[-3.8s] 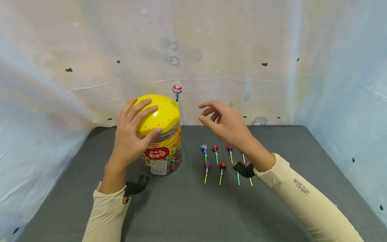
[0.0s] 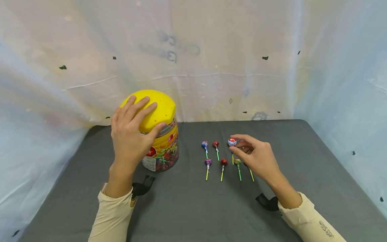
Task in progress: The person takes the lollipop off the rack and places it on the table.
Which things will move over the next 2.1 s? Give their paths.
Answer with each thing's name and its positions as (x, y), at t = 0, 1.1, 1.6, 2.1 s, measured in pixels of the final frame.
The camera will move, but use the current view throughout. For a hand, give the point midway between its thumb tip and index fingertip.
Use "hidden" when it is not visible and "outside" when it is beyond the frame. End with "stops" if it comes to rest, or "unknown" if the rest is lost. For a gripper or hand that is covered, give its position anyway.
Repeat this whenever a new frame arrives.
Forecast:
red, white and blue lollipop: (232, 145) (252, 149) (256, 158) (260, 162)
right hand: (229, 144) (249, 148) (253, 157) (256, 161)

